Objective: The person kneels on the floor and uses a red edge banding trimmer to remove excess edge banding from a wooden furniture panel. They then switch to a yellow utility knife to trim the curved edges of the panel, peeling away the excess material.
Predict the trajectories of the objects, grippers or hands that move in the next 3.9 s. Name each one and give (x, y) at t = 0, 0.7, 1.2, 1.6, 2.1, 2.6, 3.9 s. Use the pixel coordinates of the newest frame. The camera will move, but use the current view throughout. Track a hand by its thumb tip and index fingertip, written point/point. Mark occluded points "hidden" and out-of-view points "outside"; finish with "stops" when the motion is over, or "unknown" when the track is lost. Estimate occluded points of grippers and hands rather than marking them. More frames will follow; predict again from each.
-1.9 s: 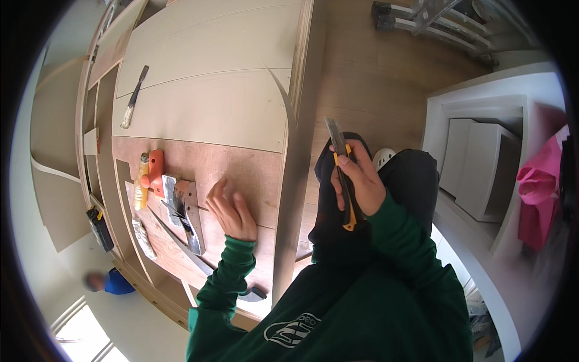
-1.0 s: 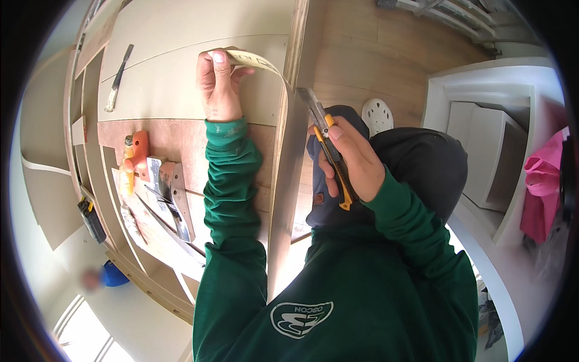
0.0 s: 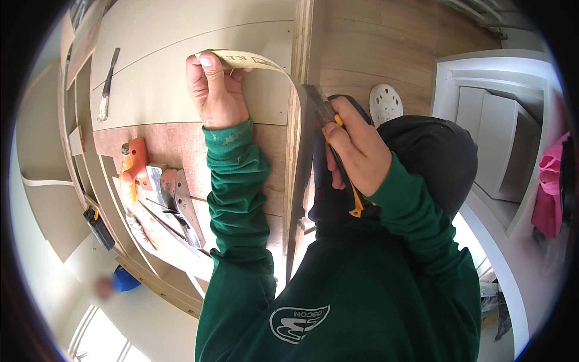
beige edge banding strip: (296, 91) (297, 88) (298, 93) (299, 96) (297, 95) (297, 94) (293, 105)
left hand: (200, 57)/(215, 55) (196, 67)/(212, 57) (208, 109)/(196, 103) (225, 103)/(226, 94) (220, 98)/(223, 87) (225, 97)/(227, 89) (212, 115)/(213, 107)
right hand: (331, 126)/(320, 127) (330, 119)/(322, 136) (332, 118)/(325, 136) (330, 117)/(321, 132) (330, 121)/(323, 137) (333, 117)/(328, 137) (330, 131)/(327, 144)

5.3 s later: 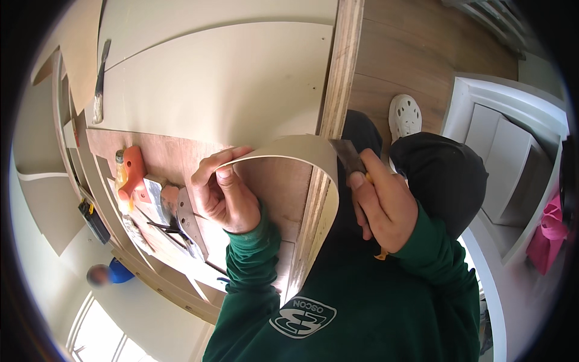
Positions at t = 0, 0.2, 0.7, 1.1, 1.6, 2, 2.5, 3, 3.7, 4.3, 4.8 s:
yellow and black utility knife: (361, 187) (355, 184) (348, 186) (358, 196) (354, 199) (345, 196) (349, 206) (357, 205) (352, 206) (358, 207) (353, 210)
beige edge banding strip: (321, 152) (314, 156) (312, 166) (314, 163) (309, 173) (302, 179) (296, 171) (311, 166) (306, 165) (311, 150) (310, 160)
left hand: (218, 167)/(216, 157) (209, 165)/(208, 155) (209, 176)/(209, 166) (207, 179)/(207, 168) (201, 185)/(195, 176) (189, 194)/(189, 183) (188, 195)/(182, 184) (196, 191)/(191, 183) (202, 190)/(195, 183) (195, 168)/(182, 150) (168, 149)/(174, 144)
right hand: (357, 172)/(355, 186) (351, 172)/(352, 185) (348, 180)/(346, 185) (353, 191)/(353, 195) (350, 191)/(350, 200) (340, 190)/(338, 194) (350, 200)/(343, 201) (353, 195)/(349, 202) (351, 201)/(354, 191) (350, 203)/(341, 188) (350, 205)/(344, 201)

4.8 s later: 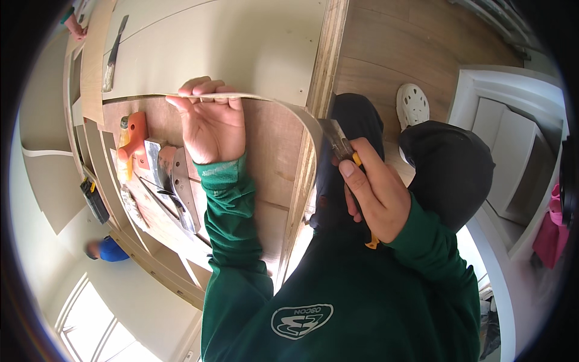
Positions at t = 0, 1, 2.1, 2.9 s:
yellow and black utility knife: (350, 173) (353, 176) (338, 178) (345, 180)
beige edge banding strip: (307, 121) (300, 144) (293, 156) (299, 115)
left hand: (170, 101)/(176, 95) (171, 125)/(169, 127) (148, 147)/(146, 130) (239, 91)/(261, 56)
right hand: (347, 165)/(341, 165) (347, 173)/(346, 174) (333, 180)/(333, 174) (329, 182)/(321, 139)

